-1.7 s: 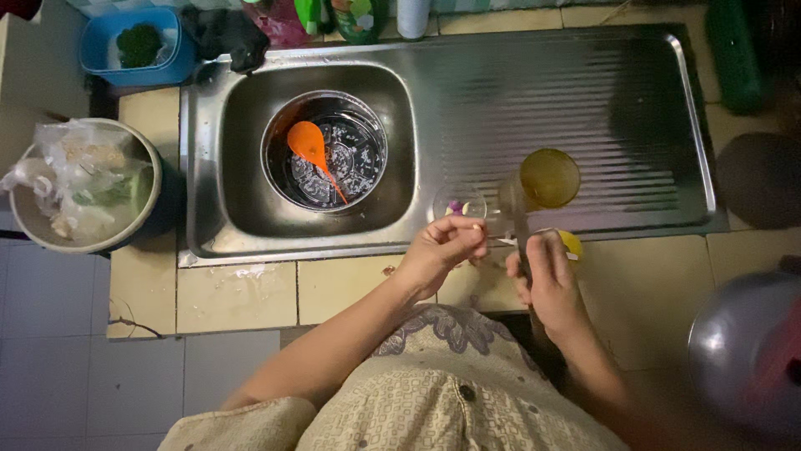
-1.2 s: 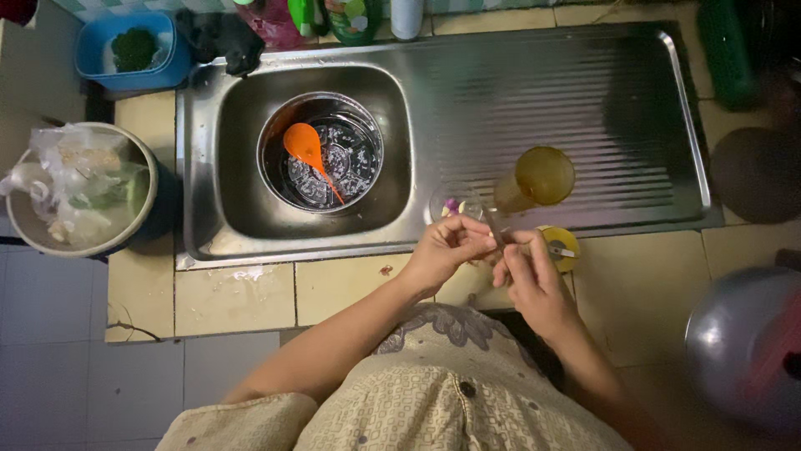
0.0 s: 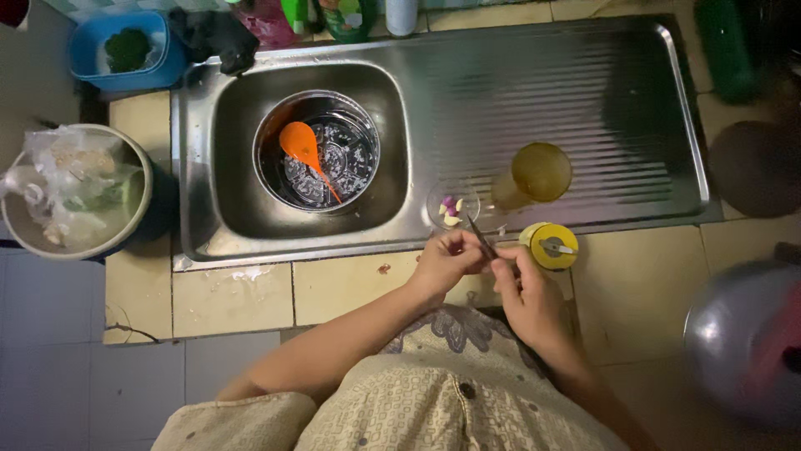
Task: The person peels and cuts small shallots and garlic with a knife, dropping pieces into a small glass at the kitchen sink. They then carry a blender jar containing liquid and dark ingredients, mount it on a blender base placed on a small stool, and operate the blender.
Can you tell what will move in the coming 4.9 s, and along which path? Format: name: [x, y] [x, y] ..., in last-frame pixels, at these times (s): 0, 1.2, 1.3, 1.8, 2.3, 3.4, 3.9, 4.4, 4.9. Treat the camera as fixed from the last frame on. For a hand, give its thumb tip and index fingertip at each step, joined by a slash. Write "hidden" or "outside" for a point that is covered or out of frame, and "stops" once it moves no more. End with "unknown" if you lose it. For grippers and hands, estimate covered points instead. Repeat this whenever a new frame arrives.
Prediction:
kitchen knife with wooden handle: [491, 253] [515, 269] [515, 268] [514, 251] [503, 257] [475, 257] [467, 268] [467, 263] [468, 258]
small clear glass bowl: [453, 207] [453, 207] [453, 207] [453, 207] [453, 207] [453, 207] [453, 207] [458, 206] [325, 130]
peeled shallot and garlic pieces: [451, 209] [451, 209] [451, 209] [451, 209] [451, 209] [451, 209] [451, 209] [452, 206] [323, 130]
left hand: [481, 250]/[484, 246] [481, 240]/[488, 231] [479, 240]/[488, 227] [452, 232]/[466, 231] [425, 182]/[437, 174] [441, 265]/[441, 256] [423, 251]/[421, 242] [444, 205]/[438, 187] [312, 146]/[299, 121]
right hand: [497, 265]/[501, 255] [526, 245]/[510, 254] [526, 245]/[512, 251] [518, 256]/[514, 264] [484, 261]/[498, 263] [475, 272]/[482, 251] [462, 279]/[465, 256] [464, 270]/[449, 246] [368, 105]/[355, 68]

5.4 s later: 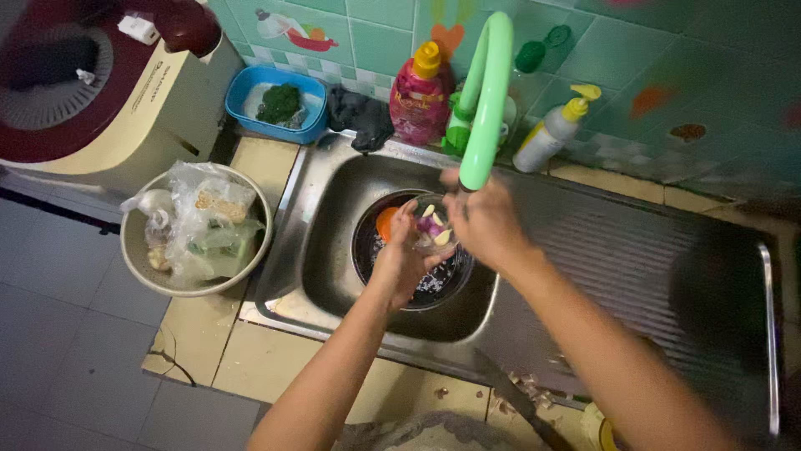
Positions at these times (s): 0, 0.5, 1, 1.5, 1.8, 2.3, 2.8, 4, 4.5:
small clear glass bowl: [432, 227] [433, 217] [439, 223] [430, 228] [423, 227] [434, 251] [448, 274] [505, 315] [532, 330]
peeled shallot and garlic pieces: [433, 225] [437, 227] [440, 229] [426, 229] [432, 239] [440, 253] [449, 267] hidden [632, 368]
left hand: [405, 215]/[419, 203] [405, 216]/[425, 205] [407, 207]/[427, 197] [395, 218]/[414, 202] [399, 222]/[420, 206] [414, 241]/[443, 248] [433, 249]/[455, 259] [494, 319]/[489, 284] [523, 330]/[514, 301]
right hand: [448, 201]/[446, 181] [424, 248]/[427, 239] [446, 165]/[473, 127] [463, 165]/[484, 149] [417, 240]/[414, 224] [420, 260]/[428, 262] [438, 228]/[441, 260] [594, 334]/[583, 340] [688, 351]/[659, 347]

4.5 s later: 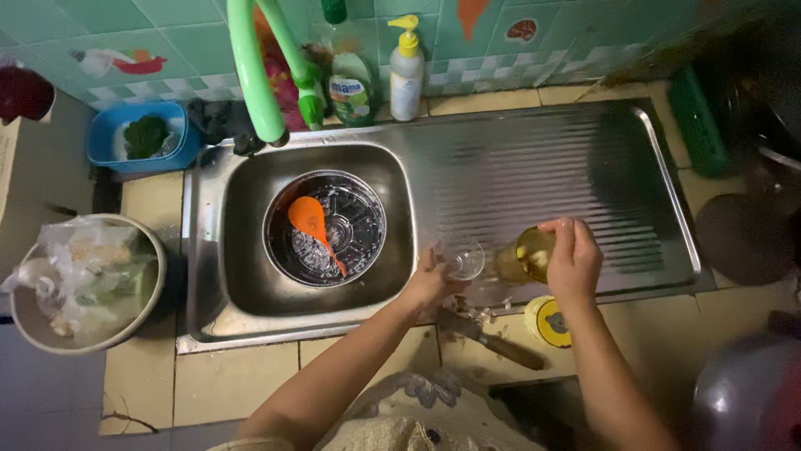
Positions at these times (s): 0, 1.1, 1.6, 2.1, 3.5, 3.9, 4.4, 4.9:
amber blender jar: [531, 256] [400, 195] [316, 192] [323, 187] [368, 256] [347, 272] [336, 270] [331, 267]
yellow blender blade cap: [549, 322] [549, 322] [549, 322] [549, 322] [546, 320] [550, 310] [520, 277] [467, 278]
peeled shallot and garlic pieces: [532, 256] [398, 204] [316, 199] [319, 192] [359, 257] hidden hidden hidden
left hand: [451, 263]/[439, 240] [424, 229]/[378, 183] [341, 214]/[288, 177] [341, 210]/[293, 174] [386, 285]/[334, 235] [353, 290]/[304, 252] [321, 288]/[309, 248] [314, 285]/[309, 249]
right hand: [565, 221]/[548, 228] [399, 240]/[401, 142] [297, 112]/[297, 105] [291, 122]/[312, 106] [542, 356]/[544, 284] [538, 334]/[555, 279] [520, 282]/[537, 251] [485, 278]/[469, 261]

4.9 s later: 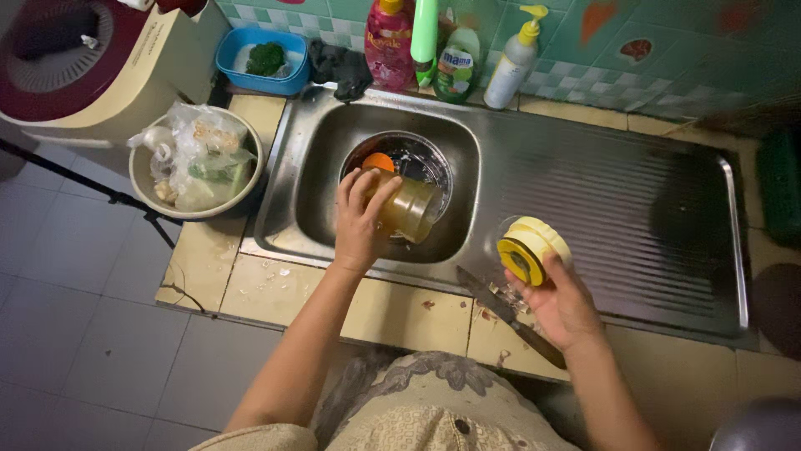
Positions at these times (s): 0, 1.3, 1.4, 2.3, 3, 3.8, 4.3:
amber blender jar: [407, 208] [456, 267] [453, 285] outside outside outside outside
yellow blender blade cap: [532, 251] [500, 282] [501, 317] outside outside outside outside
left hand: [384, 222]/[398, 182] [477, 308]/[448, 239] [480, 325]/[449, 254] outside/[367, 412] outside outside outside
right hand: [549, 254]/[533, 240] [471, 312]/[483, 222] [469, 344]/[468, 255] outside outside outside outside

